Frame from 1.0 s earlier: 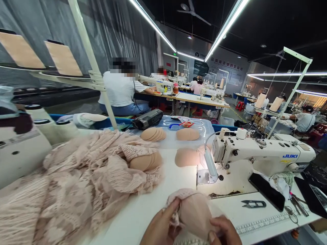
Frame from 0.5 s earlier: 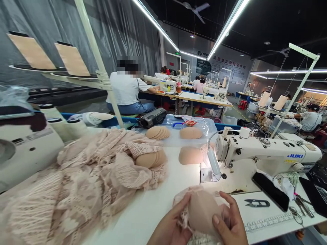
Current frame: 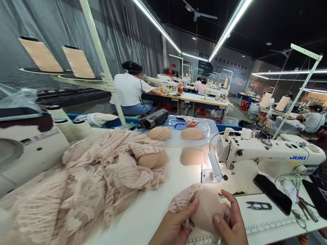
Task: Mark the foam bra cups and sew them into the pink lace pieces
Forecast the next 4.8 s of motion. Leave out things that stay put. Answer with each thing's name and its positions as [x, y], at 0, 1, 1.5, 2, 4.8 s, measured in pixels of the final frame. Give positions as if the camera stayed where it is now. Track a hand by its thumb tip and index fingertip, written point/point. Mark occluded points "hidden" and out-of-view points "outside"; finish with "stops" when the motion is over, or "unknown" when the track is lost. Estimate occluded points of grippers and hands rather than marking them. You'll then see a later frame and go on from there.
pink lace piece with foam cup: [202, 208] [204, 205] [201, 206] [210, 200] [219, 185]
left hand: [200, 196]/[197, 186] [203, 189]/[202, 184] [199, 187]/[199, 181] [197, 207]/[201, 216] [208, 179]/[214, 184]
right hand: [216, 216]/[220, 193] [216, 214]/[220, 192] [211, 232]/[219, 194] [219, 185]/[216, 190] [228, 183]/[222, 181]

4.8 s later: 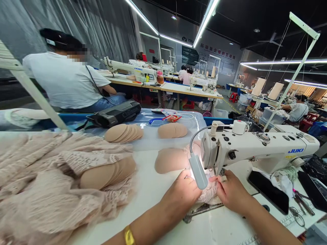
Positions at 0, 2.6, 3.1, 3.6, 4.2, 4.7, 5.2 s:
pink lace piece with foam cup: [208, 191] [204, 194] [204, 194] [205, 192] [201, 186] [196, 182] [195, 165]
right hand: [219, 186]/[213, 184] [216, 188]/[206, 183] [218, 183]/[209, 182] [218, 187]/[209, 186] [215, 196]/[208, 200] [215, 192]/[212, 196] [215, 191]/[211, 195]

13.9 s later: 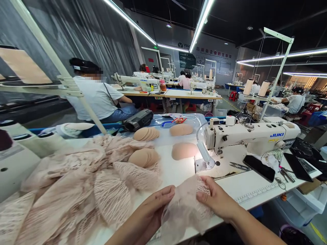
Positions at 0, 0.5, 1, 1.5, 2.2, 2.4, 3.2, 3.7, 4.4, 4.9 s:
pink lace piece: [186, 208] [188, 209] [189, 208] [185, 208] [185, 201] [187, 202] [208, 214] [187, 184] [199, 191] [201, 192]
beige foam bra cup: [140, 159] [140, 159] [140, 159] [140, 159] [143, 157] [179, 175] [186, 208] [187, 197] [203, 189] [204, 190]
left hand: [178, 193]/[176, 200] [188, 186]/[187, 198] [177, 191]/[177, 197] [178, 187]/[171, 197] [140, 153]/[139, 152] [173, 163]/[170, 163] unknown
right hand: [196, 192]/[194, 182] [201, 192]/[204, 181] unknown

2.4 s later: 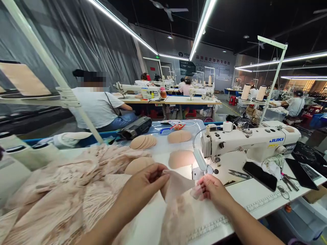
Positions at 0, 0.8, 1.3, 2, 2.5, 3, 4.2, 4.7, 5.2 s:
pink lace piece: [184, 216] [205, 232] [185, 195] [198, 203] [199, 204] [201, 189] [199, 184] [171, 205] [174, 215]
beige foam bra cup: [175, 186] [180, 225] [184, 210] [202, 200] [202, 201] [203, 187] [201, 179] [185, 200] [194, 227]
right hand: [202, 175]/[199, 185] [197, 194]/[199, 195] [195, 195]/[195, 202] [210, 191]/[204, 195] [211, 192]/[204, 197] [212, 186]/[206, 187] [210, 182]/[205, 179] [194, 200]/[197, 183] unknown

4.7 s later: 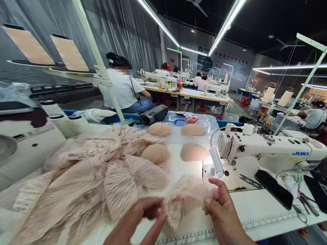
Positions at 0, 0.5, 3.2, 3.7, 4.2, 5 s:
pink lace piece: [181, 197] [183, 208] [195, 202] [191, 198] [211, 209] [207, 205]
beige foam bra cup: [195, 195] [202, 226] [212, 214] [210, 210] [217, 197] [213, 190]
left hand: [163, 209]/[160, 192] [190, 205]/[188, 197] [211, 203]/[214, 195] [210, 192]/[210, 194] [208, 213]/[202, 216] [202, 199]/[205, 203]

